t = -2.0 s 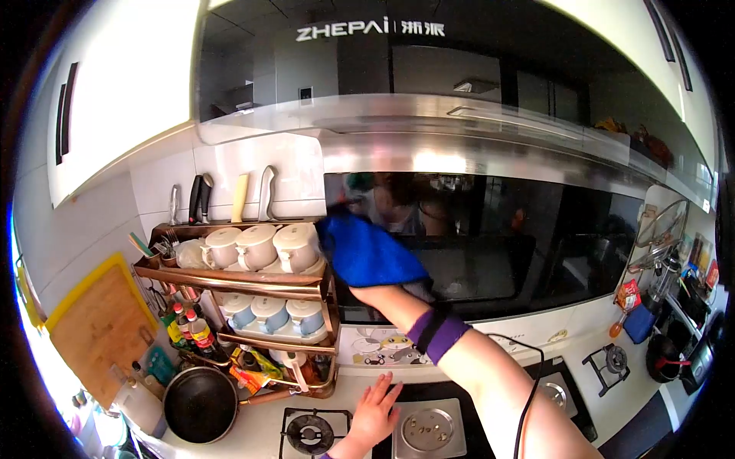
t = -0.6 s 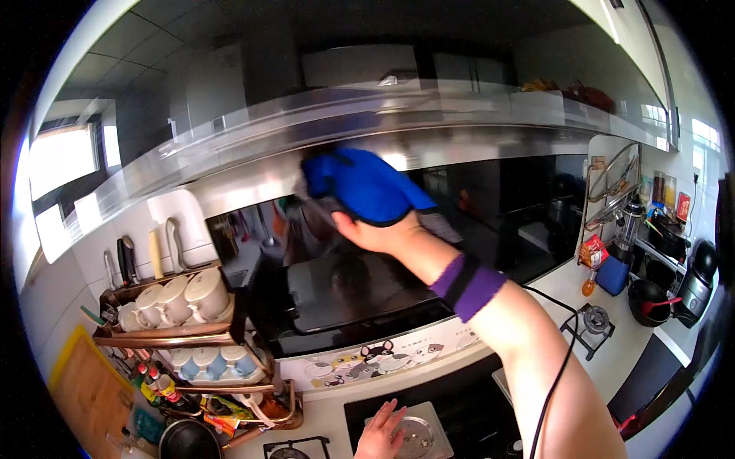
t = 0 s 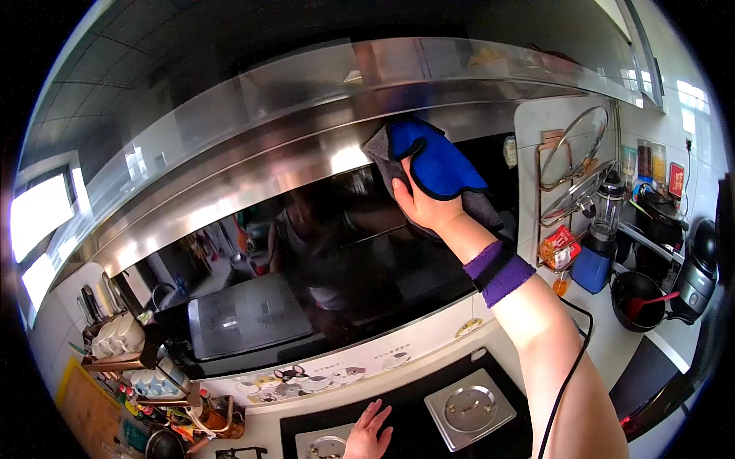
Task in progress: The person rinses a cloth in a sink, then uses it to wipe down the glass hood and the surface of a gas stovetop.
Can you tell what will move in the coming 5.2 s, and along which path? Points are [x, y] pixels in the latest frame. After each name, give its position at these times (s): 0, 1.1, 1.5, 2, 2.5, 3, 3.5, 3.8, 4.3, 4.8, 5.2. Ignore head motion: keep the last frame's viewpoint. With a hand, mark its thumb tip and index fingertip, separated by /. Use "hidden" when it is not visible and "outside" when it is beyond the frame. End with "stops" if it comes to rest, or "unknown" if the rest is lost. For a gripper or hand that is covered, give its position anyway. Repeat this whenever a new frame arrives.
blue and gray cloth: [433, 166] [483, 212] [368, 178] [506, 154] [272, 221] [507, 158] [329, 287] [496, 223] [322, 289] [390, 248] [416, 240]
left hand: [390, 429]/[390, 407] [460, 427]/[460, 408] [446, 425]/[447, 408] [443, 436]/[444, 420] [434, 441]/[437, 425] [427, 425]/[423, 403] [340, 389]/[309, 361] [330, 388]/[303, 357] [321, 394]/[298, 360] unknown
right hand: [396, 184]/[400, 150] [475, 185]/[482, 160] [362, 207]/[365, 201] [493, 132]/[509, 122] [266, 254]/[267, 246] [488, 156]/[498, 142] [326, 305]/[329, 304] [479, 231]/[488, 211] [320, 308]/[326, 308] [374, 272]/[385, 273] [402, 262]/[413, 261]

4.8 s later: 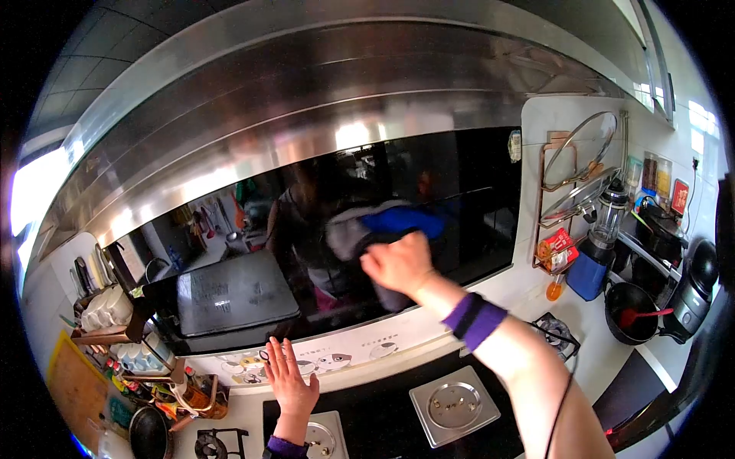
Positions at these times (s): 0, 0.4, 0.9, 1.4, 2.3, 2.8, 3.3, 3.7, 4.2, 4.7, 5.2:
blue and gray cloth: [385, 233] [411, 226] [422, 224] [348, 213] [417, 280] [327, 304] [499, 248] [493, 153] [509, 193] [349, 159] [490, 152]
right hand: [366, 256]/[377, 258] [396, 248]/[407, 249] [395, 240]/[409, 237] [344, 228]/[345, 221] [409, 301]/[413, 291] [330, 327]/[330, 316] [485, 251]/[502, 232] [491, 140]/[504, 135] [518, 165]/[527, 155] [317, 189]/[328, 159] [461, 133]/[490, 111]

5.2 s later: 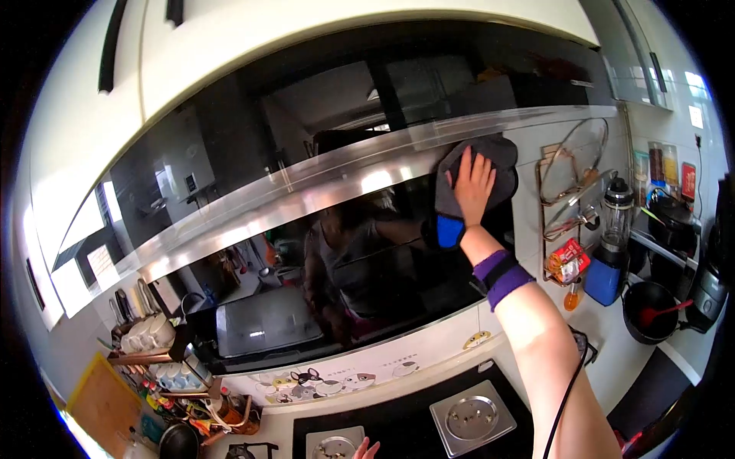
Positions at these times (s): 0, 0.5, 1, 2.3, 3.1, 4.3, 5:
blue and gray cloth: [473, 184] [247, 263] [166, 303] [273, 323] [278, 321] [248, 352] [225, 361]
left hand: outside/[376, 442] [316, 440]/[303, 417] outside/[265, 444] outside/[292, 458] outside outside outside
right hand: [446, 170]/[468, 147] [225, 272]/[226, 245] [164, 309]/[157, 292] [260, 311]/[268, 289] [269, 322]/[275, 297] [248, 365]/[253, 354] [225, 381]/[220, 369]

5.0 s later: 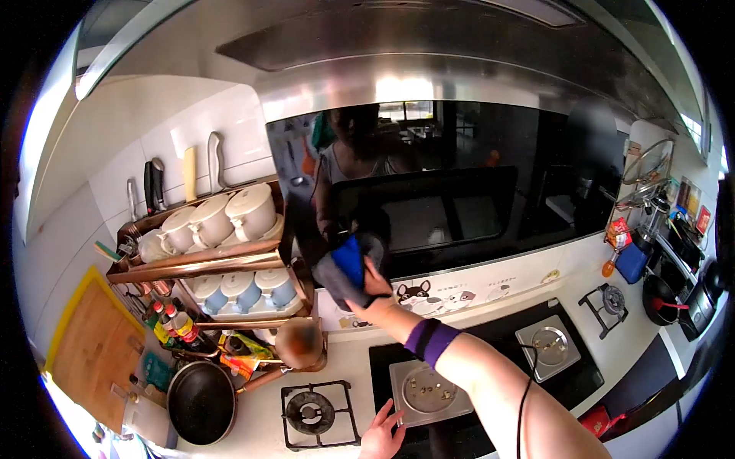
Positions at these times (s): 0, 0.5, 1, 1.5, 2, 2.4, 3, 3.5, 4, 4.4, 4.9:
blue and gray cloth: [348, 265] [324, 301] [313, 248] [337, 280] [347, 265] [452, 257] [469, 254] [587, 231] [613, 231] [636, 175] [616, 234]
left hand: [402, 426]/[402, 411] [406, 428]/[403, 412] [408, 423]/[403, 407] [403, 422]/[404, 404] [392, 403]/[388, 383] [374, 367]/[369, 341] [426, 321]/[422, 282] [493, 302]/[493, 263] stops
right hand: [344, 296]/[335, 278] [347, 310]/[336, 303] [312, 227]/[304, 204] [319, 256]/[306, 244] [336, 296]/[317, 283] [441, 282]/[419, 274] [461, 268]/[439, 264] [577, 240]/[569, 237] [609, 236]/[606, 225] [637, 172]/[642, 159] [616, 229]/[615, 226]

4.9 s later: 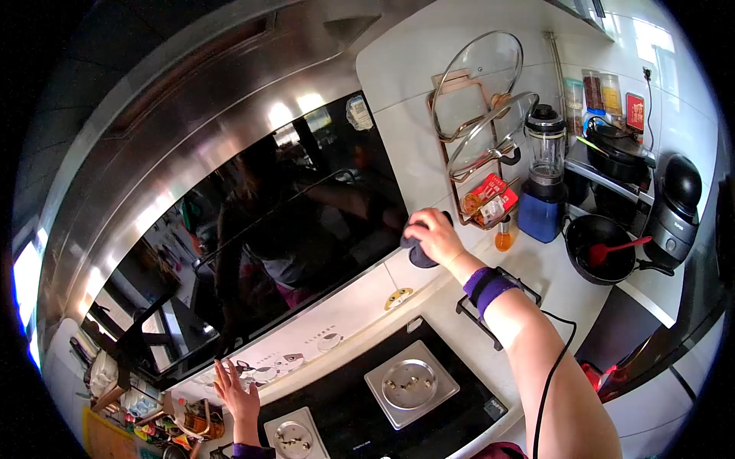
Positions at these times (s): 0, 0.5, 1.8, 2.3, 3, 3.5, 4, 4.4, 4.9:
blue and gray cloth: [421, 244] [433, 240] [387, 268] [392, 265] [217, 371] [302, 323] [266, 340] [384, 262] [332, 299]
left hand: [252, 389]/[228, 361] [322, 403]/[299, 377] [387, 428]/[373, 410] [376, 435]/[363, 418] outside outside outside/[297, 452] [324, 457]/[319, 443] [341, 435]/[340, 420]
right hand: [420, 235]/[412, 236] [439, 225]/[431, 216] [406, 246]/[386, 248] [421, 239]/[394, 239] [218, 347]/[221, 342] [311, 298]/[300, 292] [269, 327]/[297, 324] [399, 244]/[407, 240] [342, 283]/[360, 280]

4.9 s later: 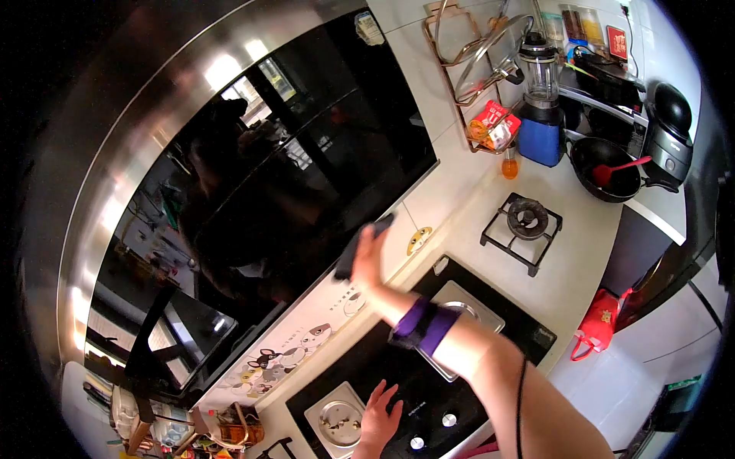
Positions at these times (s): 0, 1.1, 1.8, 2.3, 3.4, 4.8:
blue and gray cloth: [359, 247] [254, 400] [353, 296] [316, 338] [235, 363] [265, 406]
left hand: [401, 403]/[395, 386] outside [374, 431]/[368, 416] [378, 427]/[371, 414] outside outside
right hand: [370, 224]/[385, 221] [251, 390]/[255, 380] [364, 301]/[339, 311] [313, 352]/[298, 359] [242, 364]/[229, 364] [273, 417]/[260, 415]

